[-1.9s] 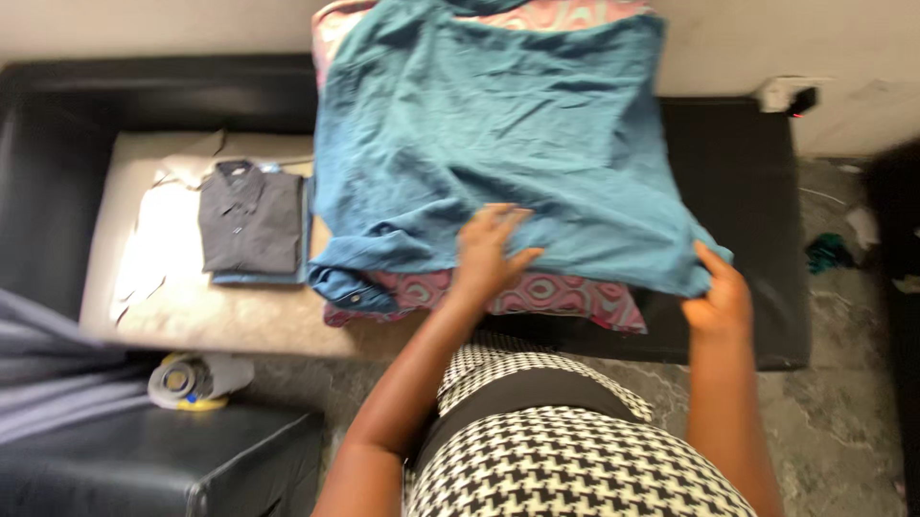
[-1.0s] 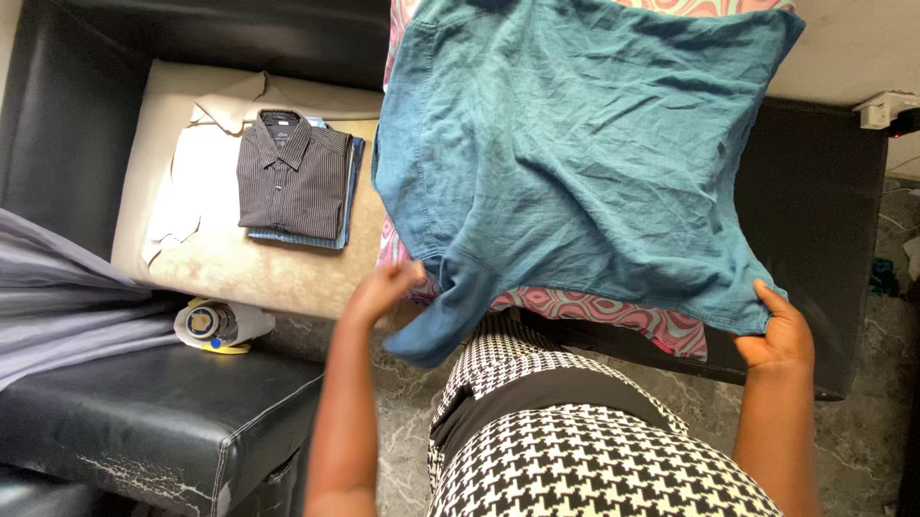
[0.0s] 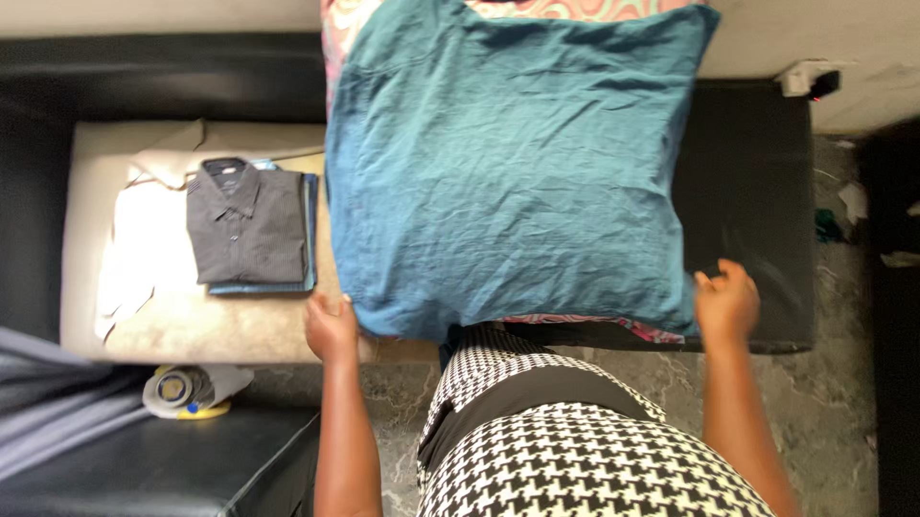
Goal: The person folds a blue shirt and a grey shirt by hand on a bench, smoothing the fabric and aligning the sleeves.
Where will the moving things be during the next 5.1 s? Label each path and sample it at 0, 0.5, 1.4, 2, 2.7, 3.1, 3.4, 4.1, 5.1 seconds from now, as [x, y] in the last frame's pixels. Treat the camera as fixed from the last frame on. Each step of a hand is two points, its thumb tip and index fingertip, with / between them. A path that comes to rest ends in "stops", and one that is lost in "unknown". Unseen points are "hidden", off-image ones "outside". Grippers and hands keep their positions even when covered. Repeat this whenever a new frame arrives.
blue long-sleeved shirt: [506, 172] [470, 166] [508, 160] [519, 173] [497, 187] [500, 179] [496, 174] [505, 185] [512, 161]
left hand: [358, 296]/[337, 298] [519, 255]/[504, 215] [516, 231]/[499, 198] [517, 241]/[503, 207] [507, 238]/[491, 204] [509, 236]/[495, 200] [479, 152]/[471, 148] [340, 74]/[325, 77] [476, 103]/[454, 55]
right hand: [697, 274]/[724, 261] [543, 259]/[560, 225] [548, 212]/[560, 178] [550, 197]/[559, 168] [614, 99]/[648, 51] [555, 109]/[564, 63] [569, 97]/[592, 44] [617, 106]/[648, 56] [652, 153]/[646, 157]

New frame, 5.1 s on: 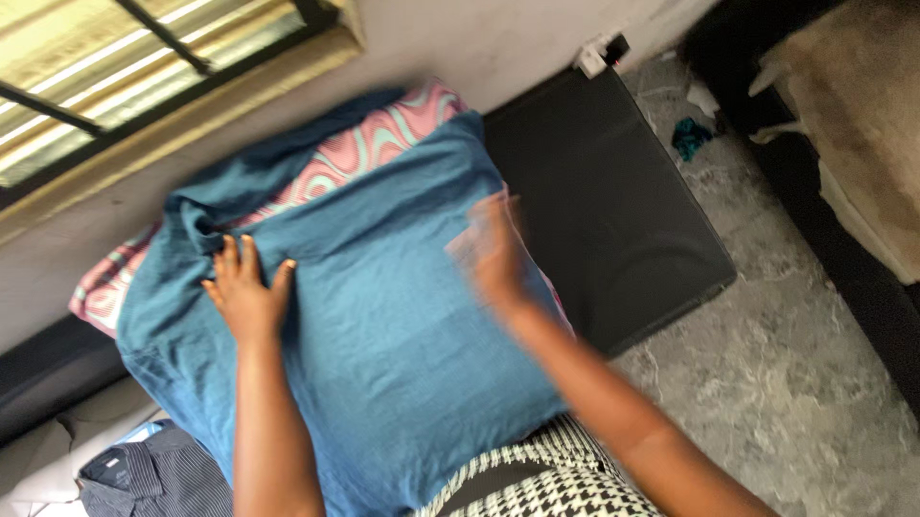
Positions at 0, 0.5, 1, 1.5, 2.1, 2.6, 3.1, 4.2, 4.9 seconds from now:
blue long-sleeved shirt: [352, 309] [381, 305] [383, 312] [378, 303] [362, 319] [353, 334] [369, 324] [363, 356] [364, 388]
left hand: [293, 265]/[244, 236] [299, 260]/[245, 229] [519, 311]/[496, 277] [510, 295]/[486, 260] [403, 356]/[361, 335] [260, 468]/[246, 465] [351, 502]/[347, 510] outside outside
right hand: [474, 237]/[475, 235] [528, 284]/[540, 264] [507, 295]/[510, 261] [522, 277]/[525, 256] [471, 323]/[470, 284] [494, 336]/[506, 301] [584, 326]/[570, 326] [614, 333]/[617, 332] [582, 262]/[572, 255]

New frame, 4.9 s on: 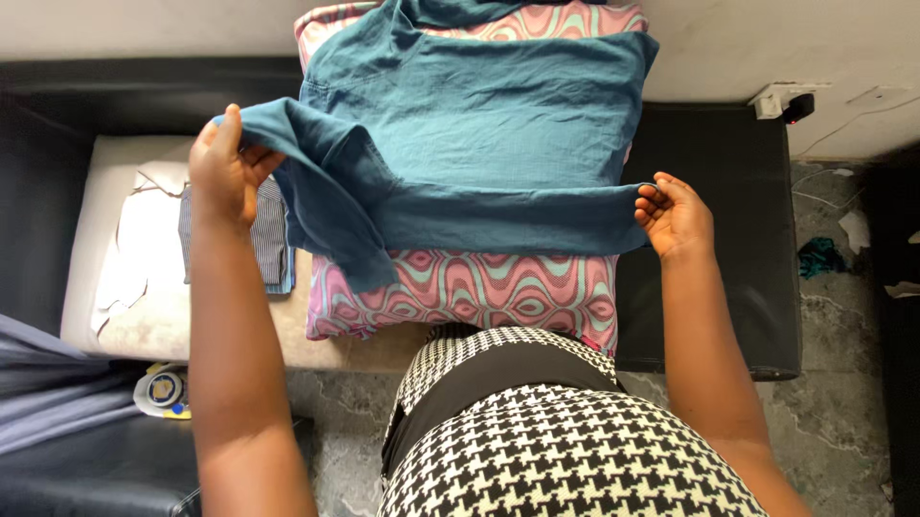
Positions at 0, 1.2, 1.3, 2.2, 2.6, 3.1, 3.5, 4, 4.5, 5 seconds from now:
blue long-sleeved shirt: [467, 136] [473, 120] [474, 119] [469, 134] [462, 132] [456, 135] [466, 129] [454, 143] [460, 141] [472, 134]
left hand: [231, 110]/[255, 116] [500, 220]/[484, 188] [500, 220]/[484, 188] [491, 244]/[478, 206] [374, 257]/[326, 251] [321, 195]/[308, 193] [320, 241]/[311, 248] [460, 236]/[449, 209] [406, 224]/[369, 203] [355, 152]/[308, 154]
right hand: [666, 182]/[661, 175] [542, 229]/[569, 187] [545, 227]/[576, 186] [497, 209]/[514, 168] [495, 214]/[512, 177] [501, 221]/[516, 184] [498, 216]/[511, 180] [472, 235]/[488, 191] [575, 204]/[604, 179] [626, 174]/[676, 158]

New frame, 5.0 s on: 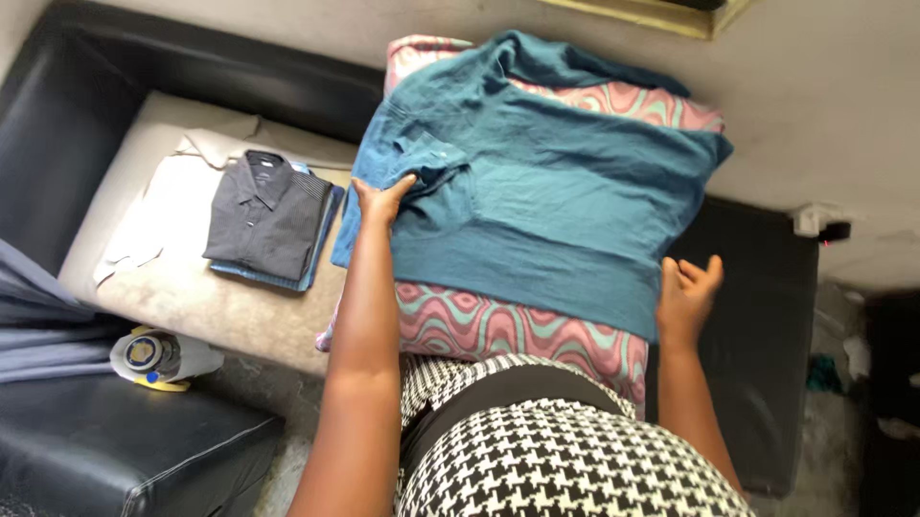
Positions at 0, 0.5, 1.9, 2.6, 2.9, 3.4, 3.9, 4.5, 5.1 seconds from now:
left hand: [413, 183]/[367, 174] [416, 195]/[401, 188] [424, 253]/[451, 257] [451, 247]/[471, 258] [434, 245]/[460, 252] [405, 217]/[431, 214] [384, 242]/[398, 236] [356, 248]/[367, 247] [346, 252]/[352, 253]
right hand: [665, 267]/[713, 263] [622, 275]/[611, 269] [677, 305]/[670, 291] [716, 302]/[719, 292] [681, 329]/[679, 323] [691, 302]/[694, 302] [672, 316]/[666, 313] [668, 322]/[667, 322] [680, 335]/[688, 326]

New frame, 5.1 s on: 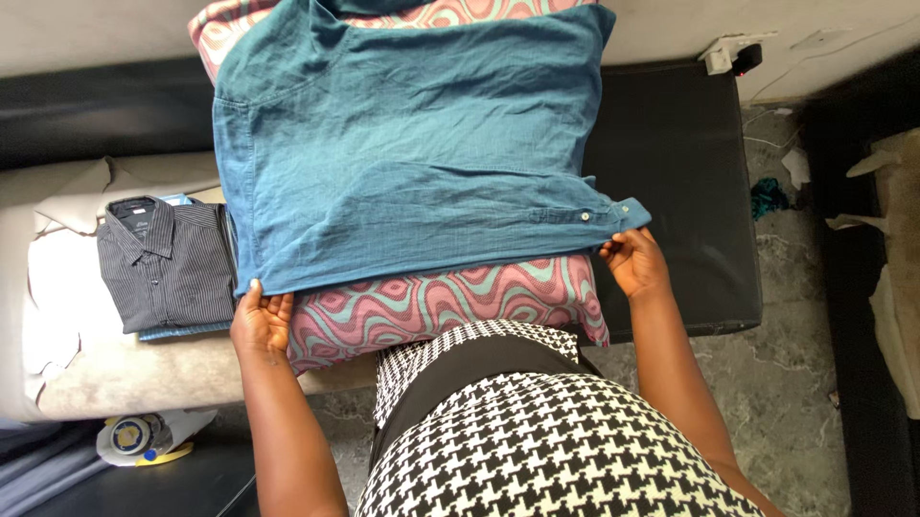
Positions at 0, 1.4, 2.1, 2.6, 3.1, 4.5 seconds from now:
blue long-sleeved shirt: [410, 155] [405, 148] [396, 143] [398, 157] [374, 163] [342, 153]
left hand: [252, 282]/[261, 279] [449, 216]/[425, 178] [439, 203]/[409, 165] [326, 248]/[288, 231] [335, 259]/[317, 237] [329, 211]/[322, 184]
right hand: [619, 236]/[624, 224] [481, 213]/[501, 175] [535, 196]/[554, 166] [537, 205]/[560, 180] [436, 229]/[442, 197] [363, 211]/[370, 171]

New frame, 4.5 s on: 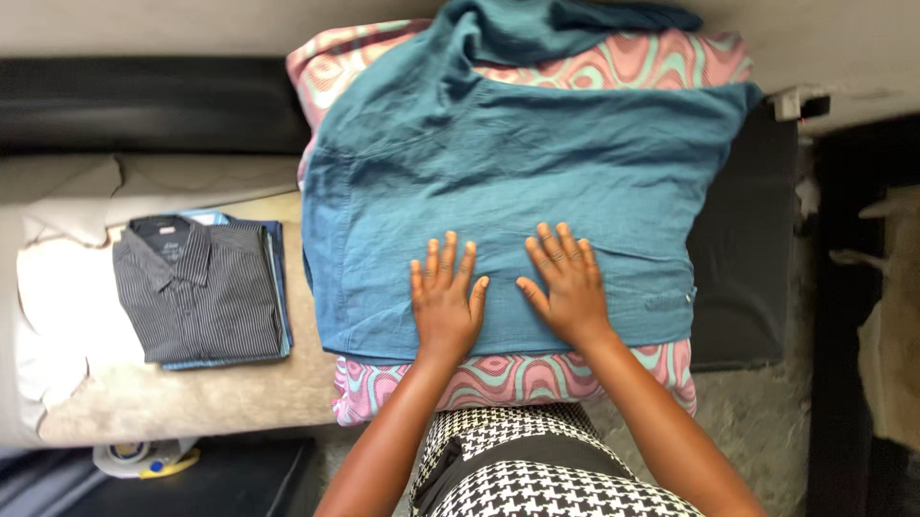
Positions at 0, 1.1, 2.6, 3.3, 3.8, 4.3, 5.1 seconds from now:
blue long-sleeved shirt: [503, 215] [526, 215] [566, 221] [520, 255] [515, 256] [543, 267] [566, 259]
left hand: [485, 279]/[477, 247] [621, 301]/[628, 262] outside [398, 298]/[385, 289] [355, 224]/[330, 223] [583, 254]/[577, 207] [572, 251]/[567, 205]
right hand: [518, 281]/[530, 239] [672, 265]/[690, 242] [712, 147]/[714, 129] [746, 257]/[750, 254] [717, 280]/[740, 269] [602, 223]/[616, 196] [691, 222]/[696, 219]

